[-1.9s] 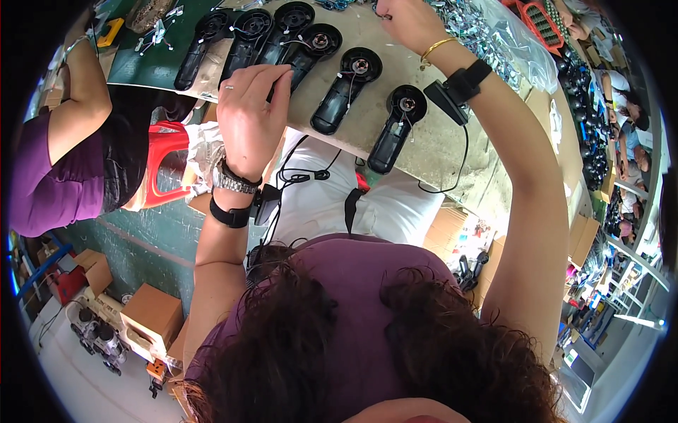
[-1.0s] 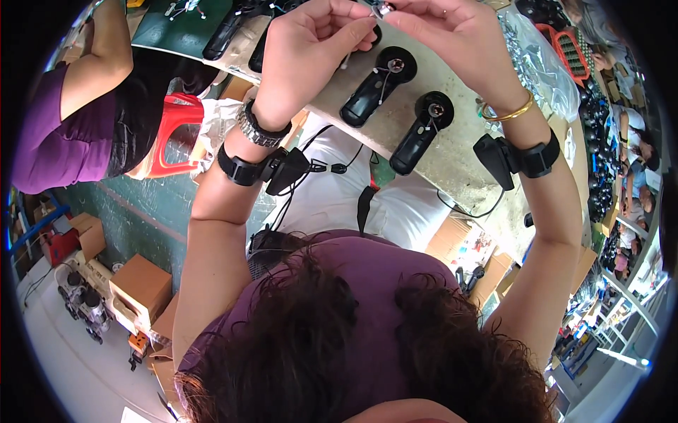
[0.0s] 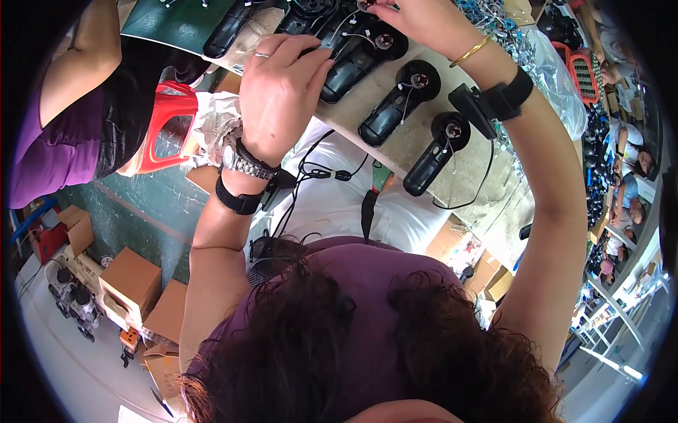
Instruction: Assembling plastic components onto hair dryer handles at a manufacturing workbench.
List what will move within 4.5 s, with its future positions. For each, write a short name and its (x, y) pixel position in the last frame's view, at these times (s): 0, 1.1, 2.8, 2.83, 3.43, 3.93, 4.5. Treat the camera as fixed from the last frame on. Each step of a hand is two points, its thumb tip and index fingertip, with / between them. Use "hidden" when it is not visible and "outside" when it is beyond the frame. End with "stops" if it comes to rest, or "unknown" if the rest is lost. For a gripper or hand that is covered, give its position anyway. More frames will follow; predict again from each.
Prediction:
black plastic handle shell: (436, 152) (436, 152) (372, 67) (366, 66) (373, 60) stops
black plastic handle shell: (399, 102) (399, 102) (363, 36) (363, 34) (361, 27) stops
black plastic handle shell: (362, 60) (362, 60) (316, 23) (314, 21) (329, 30) stops
black plastic handle shell: (337, 34) (338, 34) outside outside stops
black plastic handle shell: (297, 19) (297, 19) outside outside (253, 3) stops
black plastic handle shell: (527, 231) (527, 231) (527, 231) (527, 231) (527, 231) (546, 228) (542, 214)
small motor coil with wires: (363, 6) (355, 12) outside stops
left hand: (325, 63)/(326, 52) (336, 72)/(337, 59) (310, 63)/(308, 12) (309, 63)/(309, 13) (403, 105)/(421, 89) (450, 153)/(461, 149) (460, 166)/(472, 155)
right hand: (376, 6)/outside (364, 12)/(362, 8) (383, 85)/(352, 51) (379, 83)/(347, 48) (527, 202)/(531, 197) (536, 216)/(538, 217) (535, 217)/(543, 217)

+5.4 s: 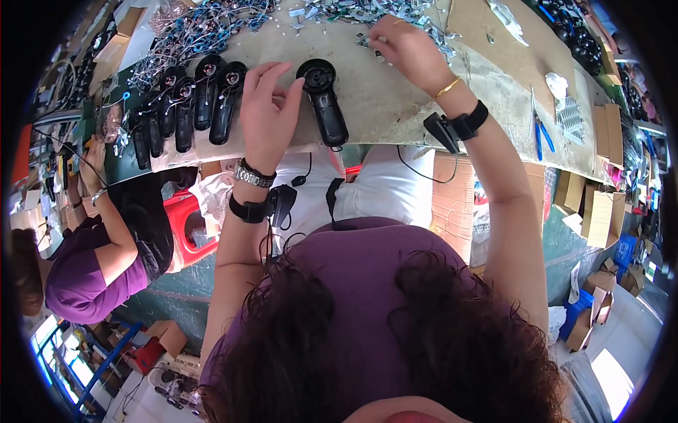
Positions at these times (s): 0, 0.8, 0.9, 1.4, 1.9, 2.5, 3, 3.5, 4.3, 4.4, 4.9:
black plastic handle shell: (323, 100) (323, 100) (323, 100) (323, 100) (316, 95) (350, 108) (346, 108) (282, 78) (294, 79) stops
tiny green board with wire lead: (376, 44) (404, 52) (402, 57) (380, 122) (400, 87) (413, 44) (426, 39) (379, 72) (355, 85) (352, 87) (342, 97)
left hand: (302, 82)/(292, 63) (364, 75)/(364, 65) (362, 81)/(361, 72) (351, 143)/(348, 123) (333, 97)/(303, 65) (330, 103)/(368, 98) (360, 117)/(367, 96) (289, 80)/(306, 69) (307, 88)/(321, 77) stops
right hand: (379, 41)/(370, 28) (424, 57)/(413, 46) (418, 63)/(410, 52) (397, 121)/(387, 111) (412, 92)/(410, 81) (412, 53)/(417, 50) (424, 42)/(428, 44) (398, 80)/(412, 64) (373, 94)/(373, 83) (372, 98)/(370, 87) (364, 115)/(354, 104)

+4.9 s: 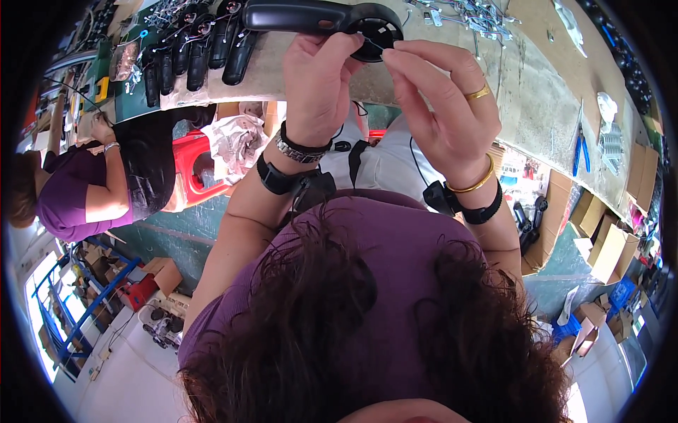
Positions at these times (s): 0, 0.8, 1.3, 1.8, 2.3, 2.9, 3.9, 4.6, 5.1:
black plastic handle shell: (323, 20) (336, 21) (345, 24) (341, 25) (376, 80) (373, 62) (389, 75) (384, 64) (376, 75)
tiny green board with wire lead: (378, 47) (385, 43) (405, 37) (397, 34) (388, 38) (379, 41) hidden hidden hidden
small motor coil with wires: hidden hidden hidden hidden hidden hidden hidden (375, 34) (394, 45)
left hand: (345, 30)/(355, 23) (368, 41)/(365, 25) (385, 49)/(369, 14) (372, 46)/(368, 18) (361, 63)/(394, 46) (361, 62)/(373, 42) outside (361, 36)/(369, 18) (388, 45)/(405, 29)
right hand: (401, 71)/(392, 55) (400, 64)/(401, 50) (408, 53)/(416, 35) (411, 60)/(401, 45) (420, 44)/(409, 34) (395, 30)/(394, 18) (415, 40)/(405, 23) (415, 32)/(408, 14) (409, 38)/(399, 18)

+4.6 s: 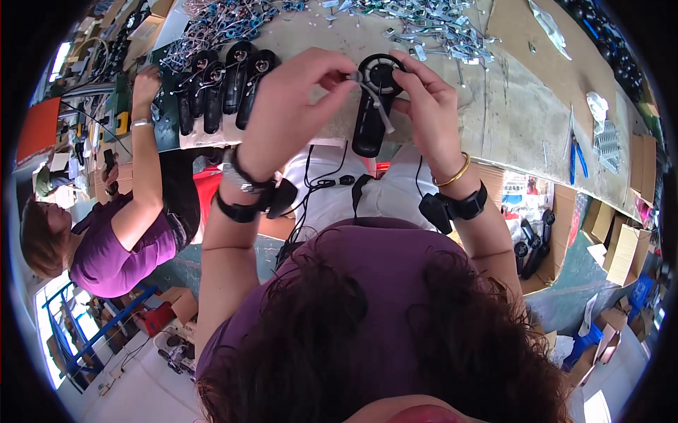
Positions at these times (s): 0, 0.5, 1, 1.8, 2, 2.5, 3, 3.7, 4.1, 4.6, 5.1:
black plastic handle shell: (374, 106) (368, 117) (370, 117) (372, 111) (374, 113) (369, 114) (368, 108) (356, 109) (356, 112) (352, 106) (294, 104)
small motor coil with wires: (360, 81) (378, 89) (379, 81) (377, 80) (380, 83) (377, 84) (377, 78) (366, 80) (368, 81) (359, 76) (295, 77)
left hand: (349, 85)/(353, 68) (374, 89)/(386, 73) (372, 86)/(396, 57) (366, 82)/(368, 50) (368, 86)/(371, 56) (369, 90)/(369, 60) (361, 79)/(366, 54) (358, 81)/(363, 56) (360, 83)/(361, 56) (352, 75)/(350, 52) (290, 73)/(286, 50)
right hand: (399, 72)/(392, 53) (394, 78)/(384, 59) (396, 79)/(387, 58) (386, 86)/(388, 55) (387, 90)/(390, 56) (386, 91)/(389, 59) (385, 87)/(390, 51) (375, 90)/(381, 53) (376, 89)/(380, 55) (367, 76)/(365, 55) (303, 66)/(304, 56)

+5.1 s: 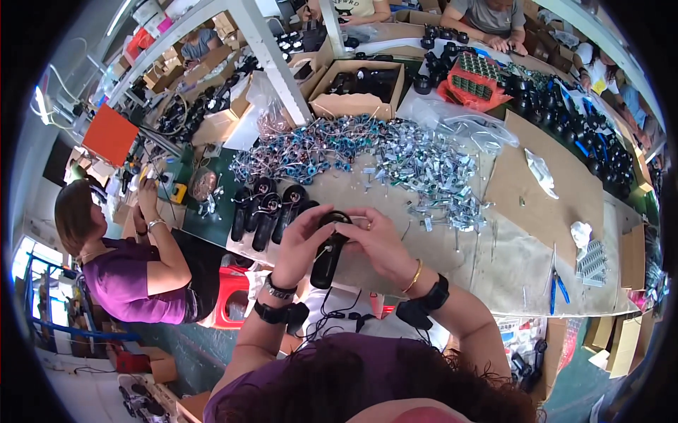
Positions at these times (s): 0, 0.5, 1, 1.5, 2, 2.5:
black plastic handle shell: (328, 252) (340, 240) (331, 245) (335, 229) (336, 216) (336, 216)
small motor coil with wires: (333, 231) (343, 222) (341, 226) (343, 220) hidden hidden
left hand: (331, 227)/(330, 207) (341, 218)/(335, 197) (339, 224)/(337, 207) (339, 220)/(340, 203) (367, 222)/(366, 203) (489, 310)/(484, 306)
right hand: (340, 225)/(342, 214) (357, 209)/(354, 206) (372, 201)/(367, 204) (376, 197)/(372, 199) (376, 196)/(374, 194) (335, 187)/(335, 187)

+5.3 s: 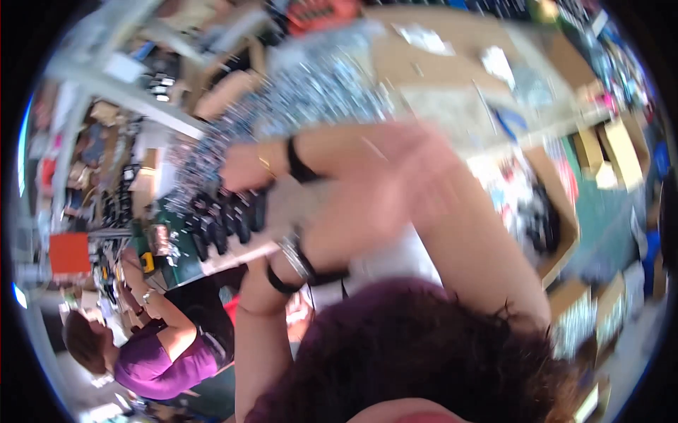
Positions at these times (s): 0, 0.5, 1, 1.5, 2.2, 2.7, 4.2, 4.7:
small green circuit board: hidden hidden hidden (264, 128) (288, 195) (281, 173) hidden hidden
left hand: (448, 201)/(463, 171) outside outside (269, 122)/(259, 115) (287, 199)/(286, 188) (279, 186)/(276, 171) (309, 157)/(330, 134) (464, 205)/(478, 191)
right hand: (246, 183)/(244, 184) (286, 155)/(286, 150) (319, 144)/(321, 139) (260, 108)/(284, 105) (283, 181)/(284, 178) (289, 179)/(289, 183) (281, 137)/(284, 132) (272, 123)/(272, 122)

